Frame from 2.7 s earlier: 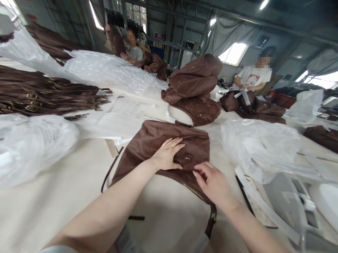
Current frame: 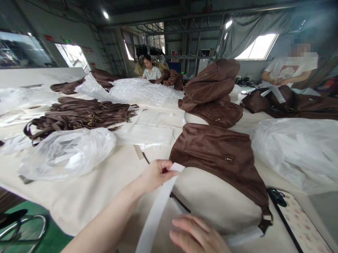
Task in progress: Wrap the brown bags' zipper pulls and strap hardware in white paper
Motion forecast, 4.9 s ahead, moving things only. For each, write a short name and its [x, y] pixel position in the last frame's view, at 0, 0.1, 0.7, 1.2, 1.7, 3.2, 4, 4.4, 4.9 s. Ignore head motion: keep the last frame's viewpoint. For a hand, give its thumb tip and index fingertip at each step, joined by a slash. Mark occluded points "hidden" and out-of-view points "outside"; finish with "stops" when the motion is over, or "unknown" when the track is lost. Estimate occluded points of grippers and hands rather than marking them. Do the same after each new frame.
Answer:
white paper strip: [157, 207] [140, 204] [145, 210] [138, 210] [143, 206] [128, 234] [141, 222] [144, 219] [142, 209]
left hand: [178, 175]/[172, 179] [167, 172]/[163, 175] [167, 179]/[163, 182] [160, 180]/[160, 181] [165, 180]/[159, 181] [166, 201]/[148, 208] [172, 191]/[157, 202] [173, 177]/[163, 191] [173, 170]/[167, 177]
right hand: [181, 245]/[172, 239] [187, 231]/[176, 224] [185, 162]/[181, 165] [182, 166]/[180, 168] [183, 159]/[181, 163] [168, 183]/[171, 187] [173, 182]/[174, 186] [176, 178]/[174, 177] [178, 172]/[178, 173]

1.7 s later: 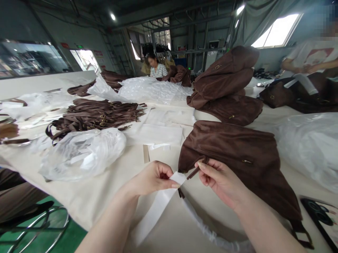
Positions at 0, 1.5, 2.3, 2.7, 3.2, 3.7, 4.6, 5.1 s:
white paper strip: [156, 209] [148, 252] [162, 241] [164, 236] [161, 221] [168, 222] [165, 203] [166, 196]
left hand: [180, 187]/[172, 187] [182, 211]/[162, 217] [188, 199]/[171, 209] [187, 182]/[177, 197] [186, 173]/[180, 180] [187, 170]/[185, 174] [185, 167]/[183, 174] [181, 170]/[179, 179]
right hand: [199, 164]/[196, 167] [183, 190]/[185, 194] [187, 186]/[189, 191] [189, 182]/[187, 181] [191, 175]/[192, 176] [213, 159]/[211, 164] [187, 169]/[184, 171] [182, 173]/[182, 180]

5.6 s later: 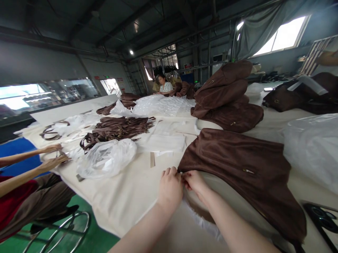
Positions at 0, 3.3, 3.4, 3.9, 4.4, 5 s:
white paper strip: [182, 179] [175, 170] [175, 169] [175, 169] [156, 192] [149, 223]
left hand: [180, 179]/[181, 180] [173, 171]/[175, 177] [173, 171]/[175, 177] [172, 174]/[175, 178] [175, 170]/[172, 176] [174, 182]/[175, 187]
right hand: [182, 176]/[182, 181] [243, 176]/[244, 179] [196, 161]/[197, 167] [172, 165]/[175, 172] [174, 172]/[175, 177] [176, 187]/[174, 190]

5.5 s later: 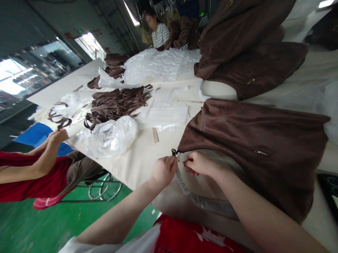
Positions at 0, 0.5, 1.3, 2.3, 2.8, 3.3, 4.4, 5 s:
brown leather shoulder bag: [254, 139] [254, 139] [254, 139] [254, 139] [218, 123] [175, 104] [218, 127] [215, 128]
white paper strip: [175, 161] [151, 175] [174, 163] [150, 182] [165, 182] [189, 182] [267, 209] [267, 209]
left hand: [179, 160]/[177, 169] [176, 168]/[178, 161] [177, 164]/[178, 171] [170, 148]/[169, 149] unknown
right hand: [184, 164]/[186, 168] [181, 153]/[183, 169] [179, 161]/[182, 168] [248, 137]/[241, 150] [318, 167]/[303, 173] [334, 170]/[314, 179] [283, 168]/[277, 172] outside

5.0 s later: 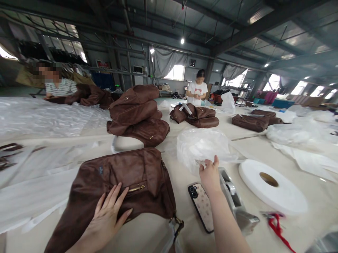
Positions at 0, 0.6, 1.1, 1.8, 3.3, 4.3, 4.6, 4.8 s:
white paper strip: [202, 163] [144, 173] outside outside outside outside outside outside
left hand: [127, 209]/[127, 190] [121, 213]/[135, 201] [67, 234]/[72, 251] outside outside outside outside outside
right hand: [203, 166]/[205, 162] [139, 241]/[140, 208] outside [123, 202]/[126, 191] [127, 230]/[130, 234] [133, 212]/[135, 212] stops

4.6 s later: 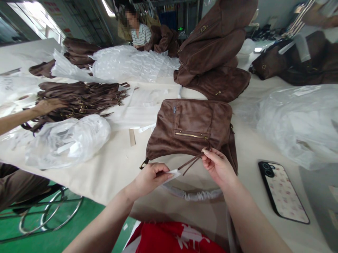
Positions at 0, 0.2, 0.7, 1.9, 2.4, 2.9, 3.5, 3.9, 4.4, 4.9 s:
white paper strip: [166, 177] [166, 176] [169, 178] [165, 179] [182, 180] [168, 169] [179, 162] [180, 155] [182, 156] [202, 141]
left hand: [172, 175]/[168, 180] [171, 174]/[168, 179] [175, 176]/[171, 181] [194, 159]/[181, 163] [197, 152]/[188, 157] [192, 156]/[184, 157] [202, 145]/[193, 148] [205, 142]/[196, 146] [201, 138]/[199, 142] [200, 142]/[200, 142]
right hand: [204, 151]/[204, 153] [204, 151]/[204, 153] [200, 152]/[201, 156] [210, 153]/[207, 149] [214, 152]/[207, 148] [210, 153]/[202, 139] [212, 151]/[210, 135] [211, 152]/[210, 135] [204, 141]/[205, 148] [202, 142]/[201, 144]

